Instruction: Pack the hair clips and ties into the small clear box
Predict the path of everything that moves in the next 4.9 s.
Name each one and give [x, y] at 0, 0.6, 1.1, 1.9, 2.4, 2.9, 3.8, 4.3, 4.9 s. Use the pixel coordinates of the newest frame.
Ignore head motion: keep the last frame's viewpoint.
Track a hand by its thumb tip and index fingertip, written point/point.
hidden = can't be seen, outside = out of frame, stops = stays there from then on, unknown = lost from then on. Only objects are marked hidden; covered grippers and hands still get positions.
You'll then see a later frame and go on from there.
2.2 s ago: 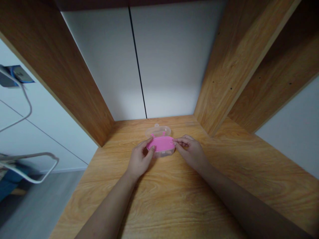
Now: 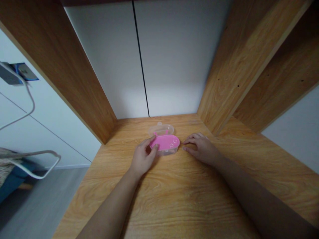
small clear box with hinged lid: [165, 147] [168, 149] [172, 152] [166, 147] [171, 152] stops
pink oval tray: [165, 142] [168, 144] [172, 148] [166, 141] [171, 146] [171, 146] [170, 144] [170, 144] [172, 146]
small pale hair tie: [184, 147] [185, 139] [178, 144] [169, 140] hidden hidden [173, 140] stops
small black hair tie: [192, 150] [192, 150] [192, 150] [192, 150] [192, 150] [192, 150] [192, 150] [191, 149] [172, 148]
left hand: [158, 144]/[157, 136] [160, 147]/[160, 137] [168, 158]/[166, 140] [163, 151]/[158, 136] [167, 157]/[165, 139] [167, 157]/[165, 140] [165, 155]/[163, 138] [165, 155]/[162, 138] [168, 158]/[164, 138]
right hand: [186, 147]/[184, 145] [186, 138]/[182, 139] [181, 144]/[177, 144] [191, 144]/[191, 143] [179, 149]/[177, 149] [179, 151]/[172, 151] [193, 144]/[192, 145] [193, 147]/[194, 150] [175, 147]/[173, 148]

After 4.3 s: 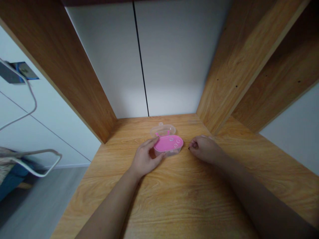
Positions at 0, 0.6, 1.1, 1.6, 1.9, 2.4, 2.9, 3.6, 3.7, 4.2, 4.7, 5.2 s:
small clear box with hinged lid: [168, 149] [170, 150] [170, 150] [170, 148] [169, 145] [169, 145] [169, 145] [168, 146] [168, 146] [169, 146] [195, 127] [208, 129]
pink oval tray: [168, 143] [170, 145] [171, 146] [171, 145] [169, 142] [169, 142] [169, 142] [168, 143] [168, 143] [169, 143] [195, 125] [208, 126]
small black hair tie: [189, 148] [170, 147] [168, 149] [167, 148] [165, 146] [166, 145] [166, 145] [165, 145] [165, 145] [166, 145] hidden hidden
left hand: [164, 154]/[161, 137] [167, 157]/[163, 138] [165, 157]/[161, 137] [165, 155]/[149, 129] [163, 153]/[153, 130] [164, 153]/[162, 136] [167, 154]/[163, 137] [166, 153]/[163, 137] [166, 153]/[163, 137] [166, 153]/[162, 136] [160, 148]/[156, 134] [159, 148]/[159, 136]
right hand: [192, 146]/[193, 149] [174, 146]/[172, 147] [182, 139]/[182, 128] [185, 136]/[186, 124] [183, 139]/[179, 130] [173, 153]/[174, 139] [172, 155]/[174, 140] [170, 154]/[168, 137] [170, 154]/[167, 139] [173, 154]/[167, 138] [191, 131]/[197, 123] [201, 129]/[211, 125]

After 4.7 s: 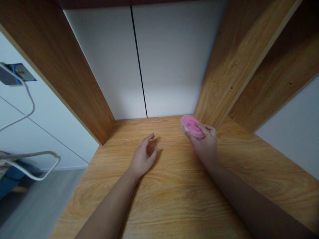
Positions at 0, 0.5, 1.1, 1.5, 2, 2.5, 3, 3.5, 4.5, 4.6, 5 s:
small clear box with hinged lid: [192, 128] [205, 129] [205, 131] [205, 131] [205, 131] [205, 128] [192, 129] [169, 141] [162, 145] [162, 145] [163, 147]
pink oval tray: [193, 126] [205, 127] [206, 128] [206, 128] [206, 128] [205, 126] [192, 126] [168, 140] [162, 144] [161, 144] [163, 146]
small black hair tie: hidden hidden hidden hidden hidden hidden hidden [165, 142] [163, 148] [163, 147] [162, 150]
left hand: [158, 149]/[154, 135] [157, 149]/[157, 137] [157, 150]/[158, 140] [157, 154]/[161, 148] [157, 154]/[162, 149] [159, 153]/[165, 146] unknown
right hand: [189, 132]/[195, 123] [198, 130]/[208, 125] [176, 152]/[174, 148] [175, 157]/[173, 151] [176, 152]/[174, 148] [199, 130]/[208, 124] [193, 133]/[201, 122] [176, 149]/[176, 131] [169, 151]/[168, 147] [168, 150]/[167, 146] [168, 151]/[170, 152]

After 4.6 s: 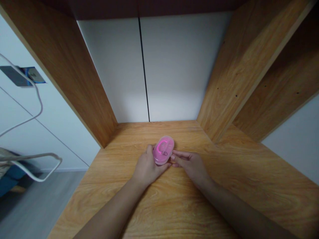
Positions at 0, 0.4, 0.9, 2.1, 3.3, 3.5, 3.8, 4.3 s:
small clear box with hinged lid: [163, 151] [165, 153] [164, 154] [168, 155] [166, 153] [161, 148] [158, 146] [158, 146]
pink oval tray: [163, 150] [165, 153] [164, 153] [168, 153] [176, 141] [190, 135] [192, 141] [194, 143]
small black hair tie: [165, 153] [164, 157] [163, 157] [166, 156] [172, 143] [184, 135] [187, 140] [188, 143]
black hair clip: hidden hidden hidden hidden [173, 155] [168, 149] [164, 146] [164, 146]
left hand: [169, 163]/[158, 150] [169, 164]/[159, 152] [168, 166]/[158, 153] [168, 165]/[147, 136] [165, 163]/[158, 140] [161, 158]/[152, 138] [159, 155]/[148, 136] [158, 155]/[148, 137]
right hand: [171, 157]/[169, 152] [170, 158]/[172, 159] [170, 160]/[173, 162] [177, 158]/[180, 133] [182, 149]/[187, 131] [193, 139]/[198, 129] [193, 141]/[200, 133] [203, 141]/[200, 139]

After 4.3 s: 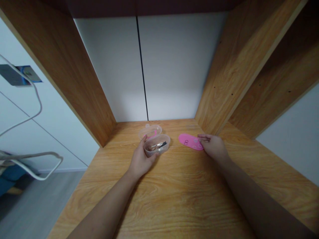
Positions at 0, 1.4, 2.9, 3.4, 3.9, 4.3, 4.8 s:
small clear box with hinged lid: [157, 144] [157, 144] [158, 144] [163, 147] [172, 153] [177, 154] [179, 152]
pink oval tray: [192, 141] [191, 138] [200, 135] [202, 137] stops
rose-gold looped hair clip: hidden hidden hidden [157, 149] [161, 157] [164, 164] [170, 176]
left hand: [157, 153]/[147, 135] [158, 153]/[148, 135] [158, 154]/[148, 135] [160, 157]/[156, 135] [162, 160]/[157, 140] [162, 159]/[170, 153] [162, 159]/[171, 152]
right hand: [201, 139]/[198, 137] [195, 141]/[193, 139] [197, 141]/[194, 140] [185, 144]/[182, 132] [187, 145]/[183, 133] [192, 150]/[183, 143] [192, 152]/[184, 144]

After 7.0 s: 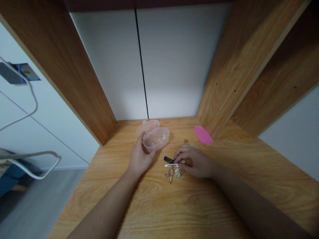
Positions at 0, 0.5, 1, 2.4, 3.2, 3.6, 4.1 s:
small clear box with hinged lid: [156, 138] [156, 138] [157, 138] [165, 145] [167, 146] [158, 139] [159, 141]
black hair clip: [170, 160] [171, 160] [170, 159] [169, 152] [173, 152] [164, 144] [165, 145]
long silver hair clip: [171, 165] [172, 165] [172, 167] [172, 167] [172, 167] [172, 166] [177, 170]
left hand: [156, 148]/[146, 132] [157, 149]/[146, 132] [157, 149]/[146, 132] [162, 157]/[153, 133] [165, 159]/[158, 136] [157, 149]/[147, 132] [159, 151]/[148, 133]
right hand: [179, 164]/[175, 165] [179, 163]/[175, 161] [178, 166]/[178, 165] [174, 152]/[175, 153] [178, 145]/[175, 147] [173, 171]/[169, 169] [171, 174]/[170, 173]

